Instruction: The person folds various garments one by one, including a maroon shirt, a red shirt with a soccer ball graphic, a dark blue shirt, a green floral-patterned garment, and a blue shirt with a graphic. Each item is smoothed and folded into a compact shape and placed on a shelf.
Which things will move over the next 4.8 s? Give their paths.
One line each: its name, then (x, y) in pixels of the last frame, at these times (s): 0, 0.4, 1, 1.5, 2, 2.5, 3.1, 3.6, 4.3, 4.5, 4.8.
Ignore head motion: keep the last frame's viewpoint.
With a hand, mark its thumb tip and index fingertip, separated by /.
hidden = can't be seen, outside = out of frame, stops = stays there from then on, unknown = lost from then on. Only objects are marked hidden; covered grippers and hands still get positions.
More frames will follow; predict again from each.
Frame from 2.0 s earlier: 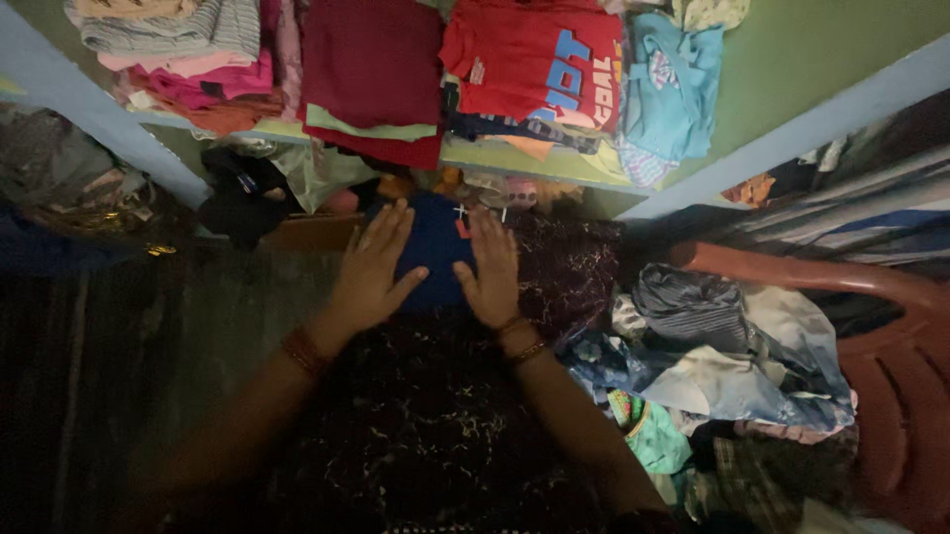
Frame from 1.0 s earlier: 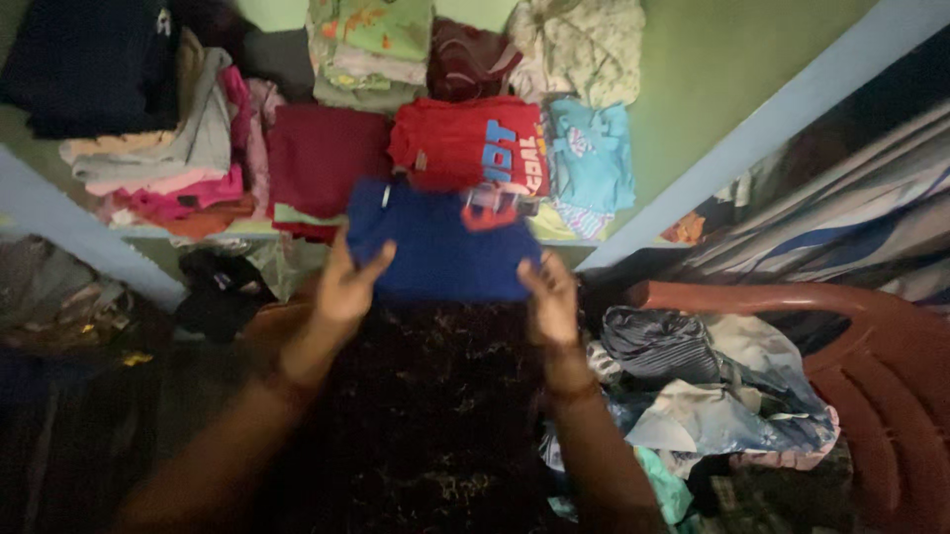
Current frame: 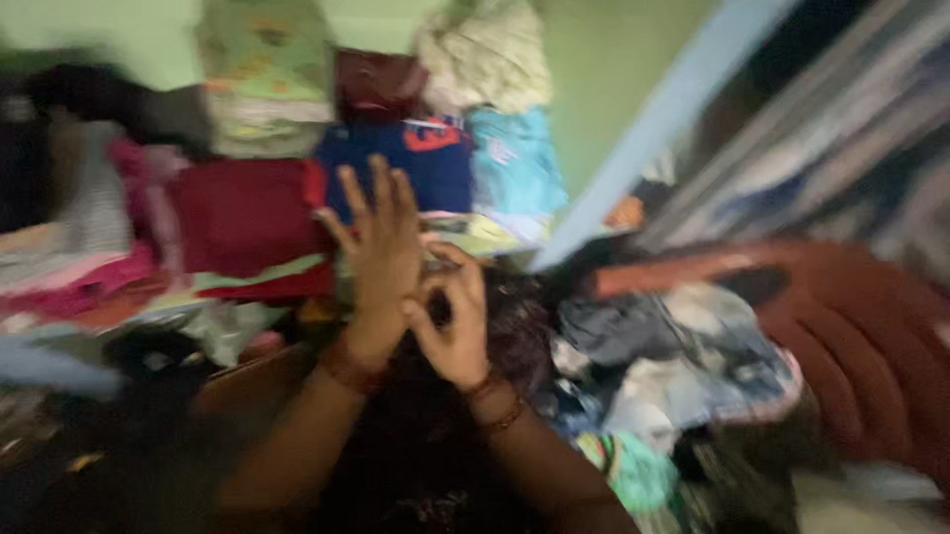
light grey shirt with cartoon print: hidden hidden hidden hidden hidden (755, 403) (532, 371) (468, 410) (457, 416) (463, 419) (454, 421)
blue floral garment: (690, 383) (690, 383) (690, 383) (687, 385) (696, 391) (637, 331) stops
left hand: (427, 228)/(396, 169) (520, 259)/(516, 233) (571, 362)/(588, 336) (572, 460)/(586, 430) (578, 455)/(587, 430) (571, 370)/(605, 398) (496, 420)/(516, 389) (426, 427)/(453, 346) (441, 369)/(462, 337) (447, 378)/(467, 349) (448, 373)/(470, 345)
right hand: (411, 291)/(427, 283) (530, 348)/(532, 354) (624, 419)/(640, 413) (708, 422)/(704, 432) (680, 424)/(683, 429) (714, 425)/(725, 404) (545, 365)/(516, 355) (500, 387)/(474, 373) (523, 373)/(517, 379) (512, 377)/(526, 371) (487, 399)/(507, 392)

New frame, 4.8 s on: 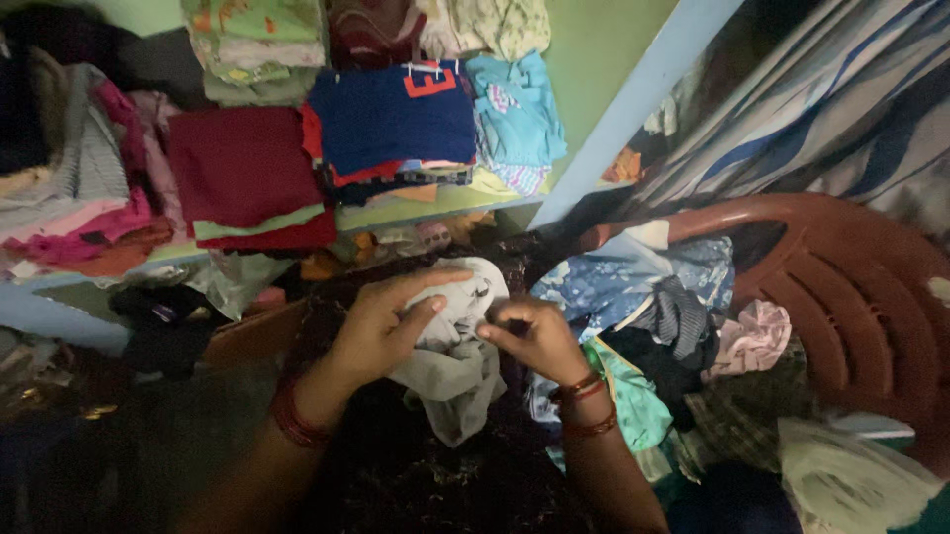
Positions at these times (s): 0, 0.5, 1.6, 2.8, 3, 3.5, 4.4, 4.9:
light grey shirt with cartoon print: (450, 349) (493, 249) (449, 291) (469, 343) (462, 332) (474, 272) (474, 266) (630, 186)
left hand: (443, 297)/(464, 271) (416, 149)/(434, 116) (371, 213)/(378, 195) (467, 258)/(445, 179) (475, 270)/(461, 182) (451, 248)/(447, 189) (422, 222)/(418, 183) (569, 79)/(555, 58)
right hand: (482, 332)/(501, 327) (678, 206)/(713, 196) (624, 278)/(625, 271) (492, 249)/(495, 239) (493, 259)/(491, 245) (554, 263)/(563, 219) (623, 259)/(613, 233) (823, 220)/(822, 194)

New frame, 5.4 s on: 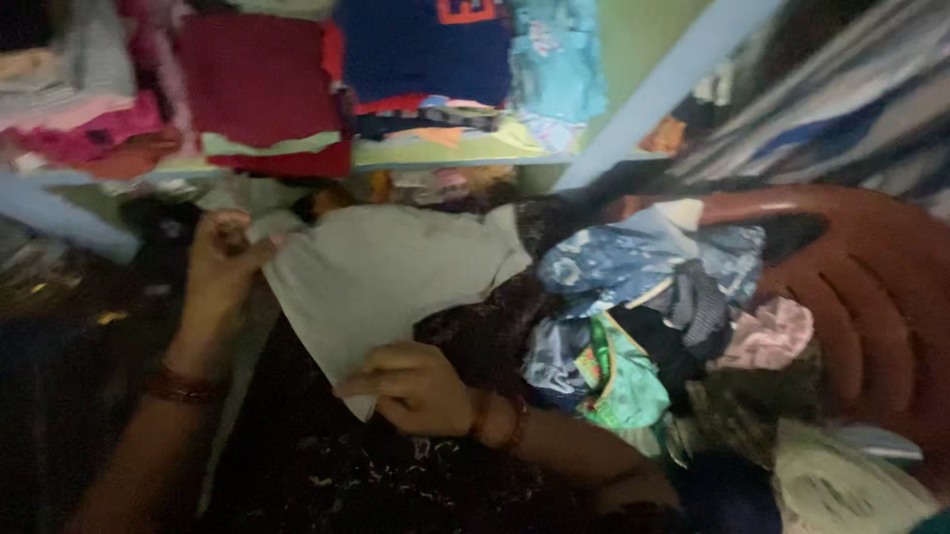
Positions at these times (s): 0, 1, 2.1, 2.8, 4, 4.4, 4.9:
light grey shirt with cartoon print: (378, 274) (294, 269) (435, 275) (437, 252) (430, 263) (437, 261) (431, 268)
left hand: (276, 239)/(257, 223) (126, 263)/(82, 182) (425, 237)/(437, 210) (378, 312)/(362, 237) (385, 309)/(419, 275) (394, 235)/(383, 201) (390, 243)/(384, 207)
right hand: (382, 382)/(342, 386) (365, 385)/(338, 368) (507, 279)/(469, 289) (504, 242)/(503, 237) (510, 300)/(499, 282) (430, 317)/(426, 298) (416, 317)/(424, 287)

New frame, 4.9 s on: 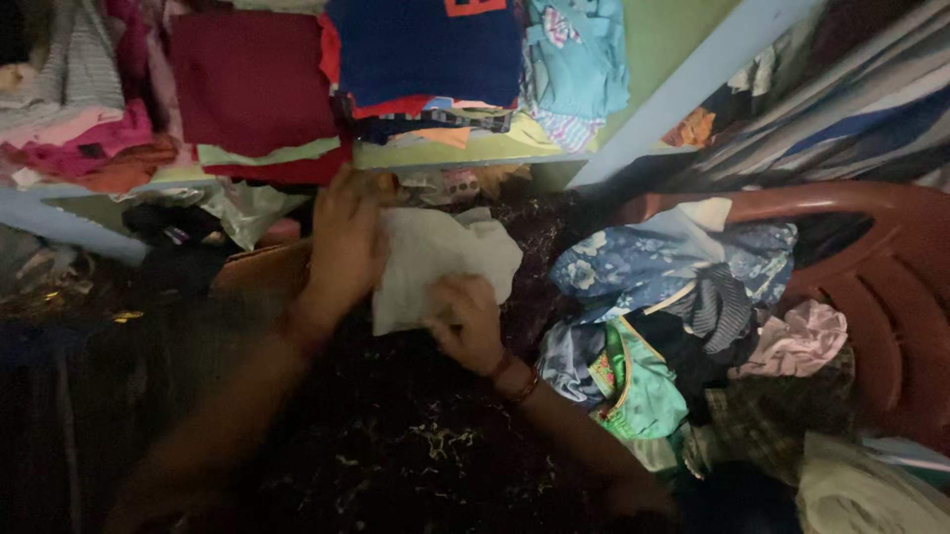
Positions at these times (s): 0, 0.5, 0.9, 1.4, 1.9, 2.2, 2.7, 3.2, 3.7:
light grey shirt with cartoon print: (438, 264) (444, 255) (479, 237) (519, 224) (459, 168) outside (415, 8) (421, 24) (468, 20)
left hand: (396, 235)/(390, 196) (408, 279)/(366, 230) (469, 276)/(465, 238) (437, 250)/(473, 240) (391, 187)/(381, 128) outside (442, 16)/outside (422, 50)/outside (445, 73)/outside
right hand: (423, 313)/(431, 283) (510, 255)/(541, 222) (474, 262)/(467, 222) (619, 231)/(572, 184) (554, 191)/(575, 119) (514, 21)/outside (441, 22)/outside (432, 33)/outside (471, 202)/(495, 169)

